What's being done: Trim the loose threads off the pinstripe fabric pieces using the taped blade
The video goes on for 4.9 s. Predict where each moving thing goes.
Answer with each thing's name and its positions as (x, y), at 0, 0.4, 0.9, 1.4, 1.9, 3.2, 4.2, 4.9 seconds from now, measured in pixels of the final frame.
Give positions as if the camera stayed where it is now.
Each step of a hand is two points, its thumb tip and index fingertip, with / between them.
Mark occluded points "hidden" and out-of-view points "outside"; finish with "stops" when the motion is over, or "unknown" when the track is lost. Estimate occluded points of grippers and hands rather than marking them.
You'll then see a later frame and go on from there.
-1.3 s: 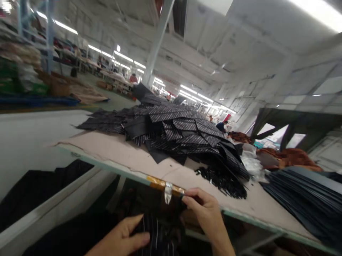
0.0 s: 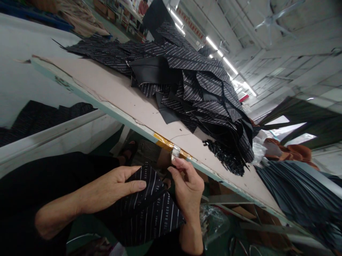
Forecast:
black pinstripe fabric piece: (149, 206) (152, 201) (161, 201) (164, 207) (160, 205) (162, 184) (166, 176) (168, 176)
left hand: (150, 182)/(158, 180) (152, 180)/(156, 179) (168, 191)/(163, 189) (168, 194)/(163, 197) (169, 193)/(163, 194) (172, 167)/(159, 181) (173, 165)/(161, 178) (176, 166)/(168, 179)
right hand: (172, 168)/(173, 162) (173, 165)/(177, 155) (169, 192)/(170, 186) (170, 203)/(181, 176) (168, 194)/(167, 194) (181, 176)/(177, 187) (177, 172)/(173, 183) (177, 171)/(173, 183)

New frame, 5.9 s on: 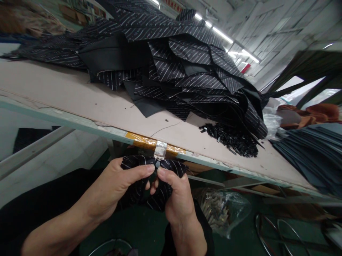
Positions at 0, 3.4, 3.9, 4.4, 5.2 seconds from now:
black pinstripe fabric piece: hidden (146, 208) (147, 218) (136, 226) (135, 247)
small black zipper slider: hidden hidden (207, 133) (181, 181) (161, 174)
left hand: (158, 167)/(149, 187) (129, 232)/(136, 229) (132, 229)/(141, 227) (130, 231)/(137, 230) (133, 240)/(128, 249)
right hand: (159, 170)/(155, 186) (200, 129)/(203, 133) (211, 135)/(208, 136) (184, 175)/(183, 181) (136, 212)/(133, 207)

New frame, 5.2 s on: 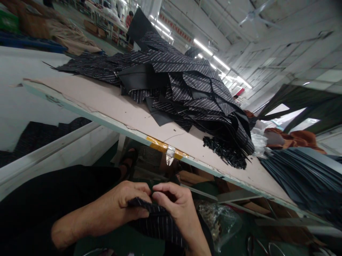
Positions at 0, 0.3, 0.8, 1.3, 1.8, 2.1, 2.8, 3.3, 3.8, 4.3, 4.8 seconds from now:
black pinstripe fabric piece: (152, 219) (153, 211) (151, 204) (150, 202) (150, 201) (151, 195) (154, 203) (158, 189) (156, 184) (158, 180) (158, 178)
small black zipper slider: (173, 169) (168, 166) (168, 164) stops
left hand: (151, 214)/(145, 223) (148, 208)/(151, 200) (143, 204)/(140, 204) (142, 204)/(139, 205) (145, 201)/(145, 202) (151, 196)/(156, 192) (168, 182)/(160, 189) (166, 177)/(161, 184) (166, 167)/(152, 179) (167, 166)/(158, 180) (168, 164)/(163, 177)
right hand: (154, 195)/(151, 191) (168, 174)/(165, 170) (167, 167)/(164, 161) (166, 166)/(163, 160) (166, 164)/(166, 155) (185, 182)/(177, 171) (167, 201)/(160, 200) (168, 191)/(166, 193) (174, 173)/(172, 187) (173, 170)/(171, 184) (174, 169)/(171, 183)

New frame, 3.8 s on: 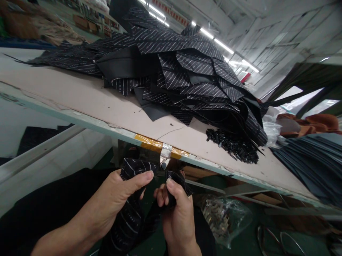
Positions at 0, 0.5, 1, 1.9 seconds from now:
black pinstripe fabric piece: (145, 196) (148, 190) (149, 187) (149, 185)
left hand: (157, 173)/(142, 188) (160, 171)/(149, 190) (161, 168)/(155, 186) (163, 168)/(160, 182)
right hand: (169, 179)/(168, 195) (168, 176)/(167, 192) (169, 174)/(167, 191) (168, 171)/(168, 189)

